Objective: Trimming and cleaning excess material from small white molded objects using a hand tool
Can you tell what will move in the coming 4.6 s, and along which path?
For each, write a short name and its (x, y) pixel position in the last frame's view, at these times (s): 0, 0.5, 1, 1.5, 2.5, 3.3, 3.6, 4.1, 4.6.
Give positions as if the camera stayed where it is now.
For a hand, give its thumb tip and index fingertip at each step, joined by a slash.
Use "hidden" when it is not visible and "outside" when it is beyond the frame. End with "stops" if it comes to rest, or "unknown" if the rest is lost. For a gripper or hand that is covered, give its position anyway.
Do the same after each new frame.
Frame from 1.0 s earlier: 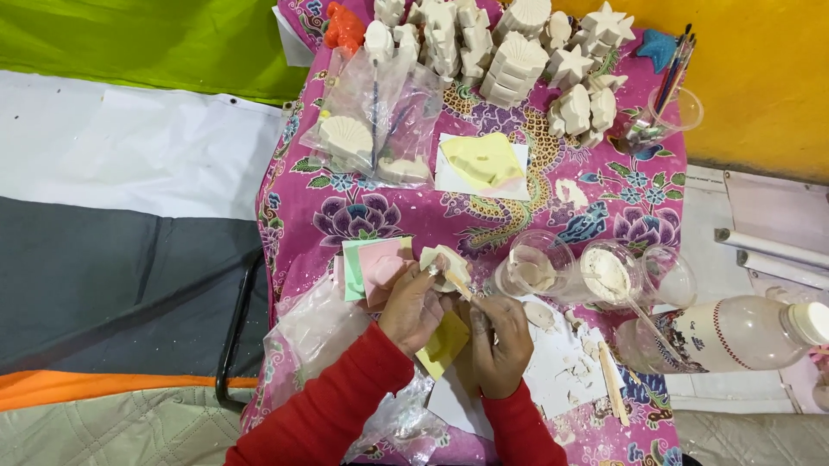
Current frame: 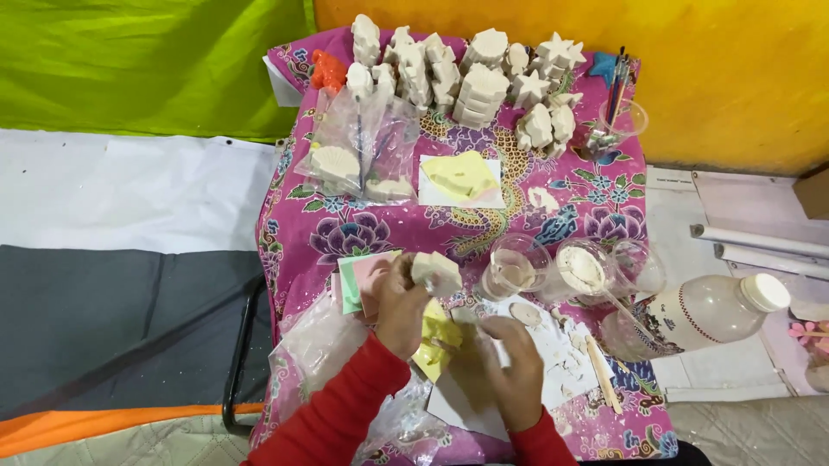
white plaster seashell: (437, 272) (470, 301) (501, 264) (523, 47) (490, 45) (491, 36) stops
wooden craft stick: (466, 316) (464, 355) (464, 355) (464, 355) (464, 355) (464, 355) (464, 355) (464, 355) (450, 341)
left hand: (434, 279)/(424, 252) (460, 304)/(465, 311) (466, 295)/(458, 279) (460, 297)/(448, 276) (437, 307)/(433, 290) (446, 288)/(448, 281) (430, 287)/(440, 265) (436, 278)/(433, 271) (368, 275)/(358, 254)
right hand: (480, 344)/(479, 325) (482, 285)/(470, 268) (515, 257)/(498, 232) (537, 47)/(542, 37) (499, 43)/(502, 39) (511, 20)/(520, 40) (490, 95)/(478, 78) (477, 286)/(464, 281) (463, 355)/(459, 341)

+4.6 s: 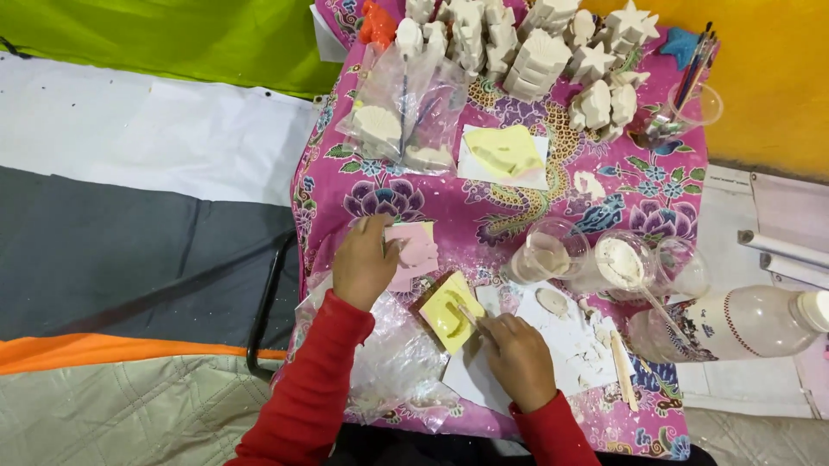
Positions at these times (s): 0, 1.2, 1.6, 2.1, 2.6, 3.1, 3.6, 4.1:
wooden craft stick: (473, 320) (524, 321) stops
pink silicone mold: (412, 251) (421, 248) (457, 235) (447, 241) (446, 243) (448, 244) (457, 245) (459, 247)
green silicone mold: hidden (408, 220) (397, 241) (398, 241) (403, 247) stops
pink silicone mold: hidden hidden (397, 274) (397, 274) (397, 274) (373, 239) (375, 224) (345, 194)
left hand: (397, 245)/(389, 222) (400, 230)/(403, 219) (374, 231)/(366, 215) (378, 231)/(376, 214) (373, 241)/(374, 219) (367, 236)/(365, 231) (358, 216)/(355, 211) (320, 198)/(321, 189)
right hand: (485, 337)/(482, 322) (421, 285)/(436, 229) (453, 254)/(455, 222) (452, 268)/(435, 239) (448, 266)/(434, 238) (435, 269)/(429, 247) (426, 275)/(422, 246) (432, 262)/(422, 240)

